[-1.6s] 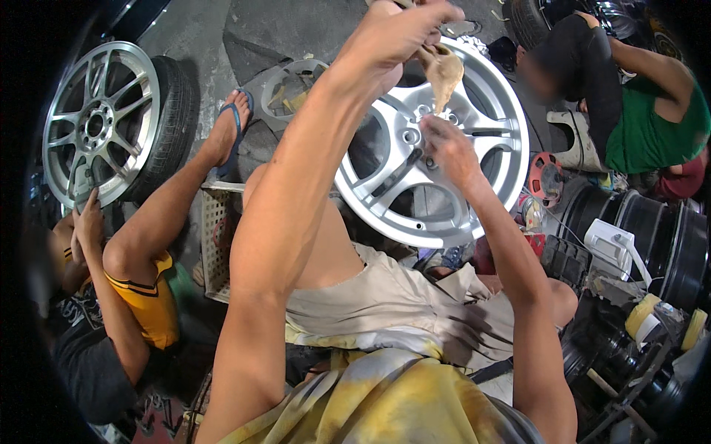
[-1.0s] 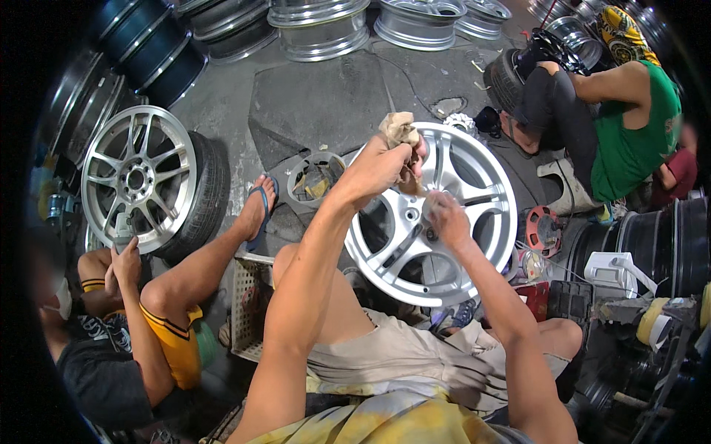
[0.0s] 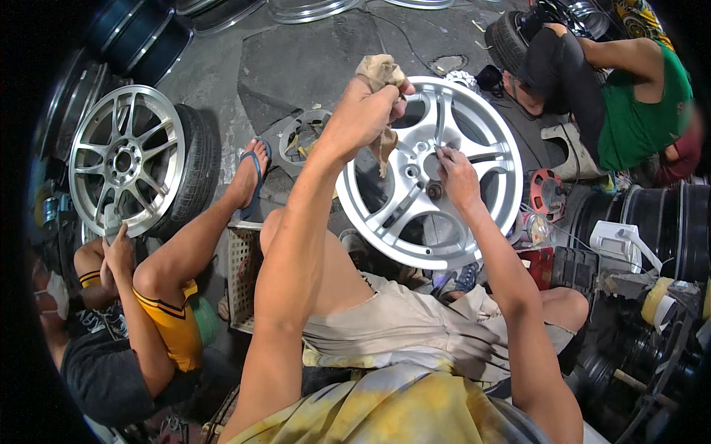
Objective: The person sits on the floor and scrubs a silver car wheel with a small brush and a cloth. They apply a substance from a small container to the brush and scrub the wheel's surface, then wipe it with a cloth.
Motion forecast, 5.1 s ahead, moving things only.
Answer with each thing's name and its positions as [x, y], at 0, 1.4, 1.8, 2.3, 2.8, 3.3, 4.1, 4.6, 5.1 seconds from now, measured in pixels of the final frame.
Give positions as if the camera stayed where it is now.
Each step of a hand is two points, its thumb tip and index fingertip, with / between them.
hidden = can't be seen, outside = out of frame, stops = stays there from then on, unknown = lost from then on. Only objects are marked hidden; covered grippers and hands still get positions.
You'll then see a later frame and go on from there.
beige cloth rag: [380, 78] [367, 75] [369, 75] [380, 72] [386, 78] [402, 119] [414, 118] [399, 113] [389, 110]
small dark gray sandpaper piece: [440, 151] [433, 187] [427, 181] [446, 182] [411, 206] [431, 212] [422, 197] [398, 233] [409, 221]
left hand: [396, 91]/[410, 96] [384, 90]/[397, 95] [385, 91]/[398, 95] [395, 93]/[408, 94] [397, 100]/[408, 99] [410, 132]/[384, 131] [421, 131]/[395, 140] [406, 125]/[380, 137] [398, 119]/[380, 127]
right hand: [442, 169]/[441, 154] [441, 201]/[434, 185] [433, 196]/[423, 180] [445, 191]/[445, 181] [415, 220]/[412, 205] [431, 223]/[431, 209] [420, 205]/[422, 194] [408, 248]/[403, 239] [418, 234]/[408, 226]

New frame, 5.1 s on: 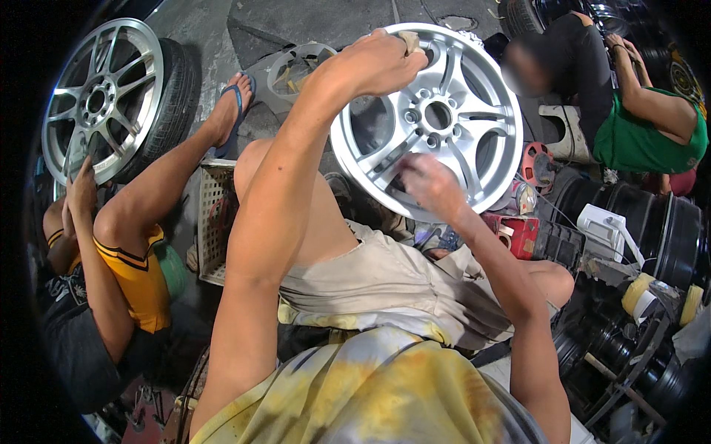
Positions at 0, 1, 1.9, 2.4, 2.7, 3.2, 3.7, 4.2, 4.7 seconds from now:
beige cloth rag: [409, 42] [397, 93] [453, 186] [433, 182] [386, 57] [343, 48] [345, 53] [363, 55] [383, 61]
small dark gray sandpaper piece: [404, 166] [439, 148] [502, 191] [462, 190] [426, 156] [457, 178] [455, 172] [434, 154] [424, 151]
left hand: [419, 51]/[393, 59] [421, 93]/[409, 74] [455, 204]/[462, 190] [430, 176]/[429, 165] [376, 30]/[383, 28] outside [341, 6]/[350, 0] [360, 10]/[366, 6] [384, 21]/[392, 17]
right hand: [412, 182]/[403, 171] [442, 162]/[440, 147] [505, 193]/[502, 188] [457, 192]/[467, 191] [435, 161]/[445, 158] [456, 181]/[468, 182] [455, 178]/[463, 170] [431, 159]/[437, 149] [427, 158]/[430, 150]

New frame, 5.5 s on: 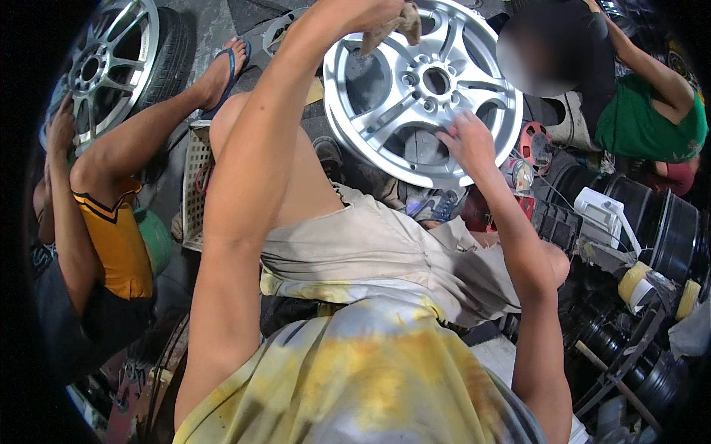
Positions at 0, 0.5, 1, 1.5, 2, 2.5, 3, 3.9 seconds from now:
beige cloth rag: [398, 27] [425, 105] [422, 103] [416, 128] [430, 140] [413, 173] [424, 154] [433, 107]
small dark gray sandpaper piece: [448, 128] [529, 176] [552, 194] [554, 195] [552, 194] [532, 180] [527, 182] [533, 183]
left hand: [399, 0]/outside [416, 120]/[426, 115] [402, 121]/[415, 106] [422, 122]/[424, 118] [436, 138]/[441, 135] [416, 166]/[413, 162] [414, 164]/[413, 161] [428, 100]/[430, 96]
right hand: [441, 134]/[456, 130] [522, 179]/[528, 183] [551, 191]/[557, 192] [556, 202]/[561, 193] [551, 196]/[557, 192] [535, 190]/[538, 181] [529, 191]/[535, 183] [535, 187]/[536, 182]

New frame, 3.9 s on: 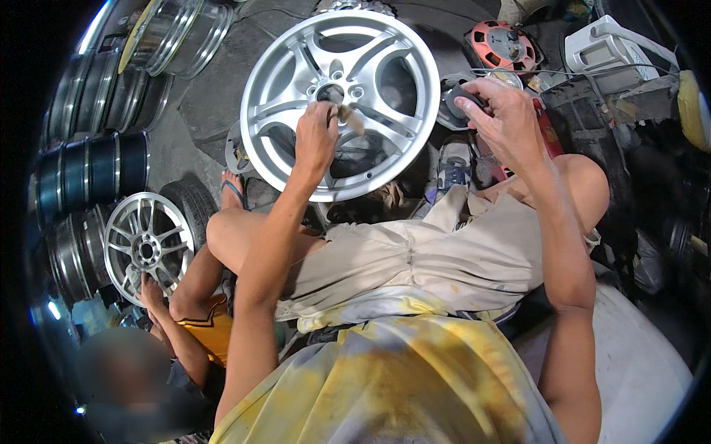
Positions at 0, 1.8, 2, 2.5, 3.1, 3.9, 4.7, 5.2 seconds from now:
beige cloth rag: [345, 118] [253, 203] [291, 196] [259, 135] [234, 142] [246, 139] [255, 134] [255, 136]
small dark gray sandpaper piece: [462, 100] [424, 85] [413, 104] [376, 152] [425, 125] [422, 103] [366, 119] [357, 150]
left hand: [335, 118]/[336, 113] [263, 161]/[261, 177] [289, 164]/[289, 171] [257, 106]/[252, 101] [221, 94]/[224, 92] [238, 99]/[238, 98] [246, 94]/[247, 94] [248, 95]/[248, 95]
right hand: [464, 103]/[468, 94] [424, 83]/[435, 81] [410, 103]/[419, 99] [375, 151]/[383, 147] [420, 138]/[428, 135] [416, 109]/[423, 102] [381, 126]/[378, 113] [371, 140]/[362, 141]

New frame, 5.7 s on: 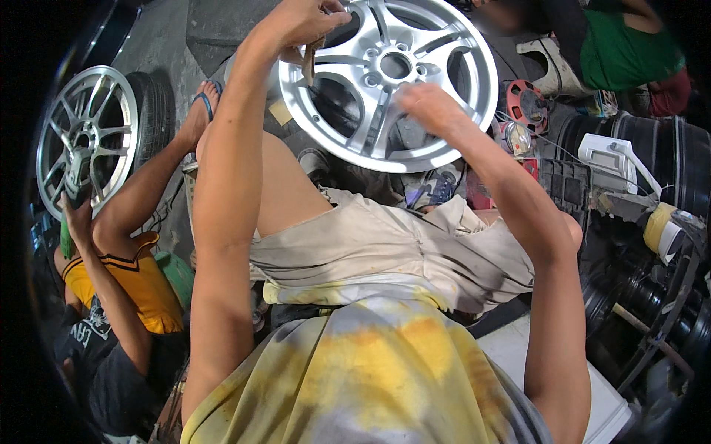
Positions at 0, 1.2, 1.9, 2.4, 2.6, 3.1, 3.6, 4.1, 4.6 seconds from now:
beige cloth rag: [306, 59] [299, 61] [297, 62] [303, 61] [291, 65] [303, 64] [301, 69] stops
small dark gray sandpaper piece: [398, 99] [410, 112] [392, 120] [392, 100] [419, 108] [408, 97] [421, 106] [398, 107] [391, 136]
left hand: [345, 15]/[333, 16] [330, 19]/[323, 19] [330, 17]/[320, 18] [334, 20]/[323, 22] [325, 23]/[316, 23] [338, 21]/[330, 24] [338, 26]/[329, 26] [333, 22]/[327, 21] [332, 22]/[324, 23]
right hand: [414, 112]/[408, 99] [417, 122]/[408, 107] [404, 124]/[391, 110] [403, 114]/[393, 102] [422, 113]/[410, 103] [422, 110]/[410, 100] [430, 112]/[419, 100] [414, 119]/[401, 107] [408, 135]/[390, 129]

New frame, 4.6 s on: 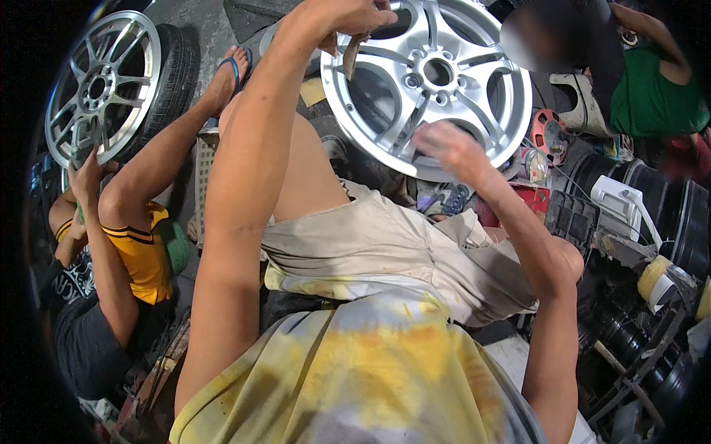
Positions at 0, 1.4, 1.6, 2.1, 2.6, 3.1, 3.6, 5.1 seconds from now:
beige cloth rag: [345, 52] [330, 45] [336, 47] [314, 47] [307, 42] [350, 13] [397, 88] [468, 140]
small dark gray sandpaper piece: [420, 140] [402, 118] [387, 70] [393, 90] [351, 68] [400, 91] [411, 167] [545, 158]
left hand: [392, 15]/[381, 14] [372, 5]/[361, 4] [379, 7]/[366, 8] [357, 1]/[347, 2] outside [345, 6]/[349, 3] [390, 105]/[398, 88] [467, 139]/[479, 133]
right hand: [436, 143]/[420, 133] [411, 123]/[402, 107] [398, 93]/[390, 77] [400, 98]/[394, 81] [372, 82]/[357, 72] [411, 113]/[398, 100] [429, 177]/[415, 169] [547, 168]/[546, 154]

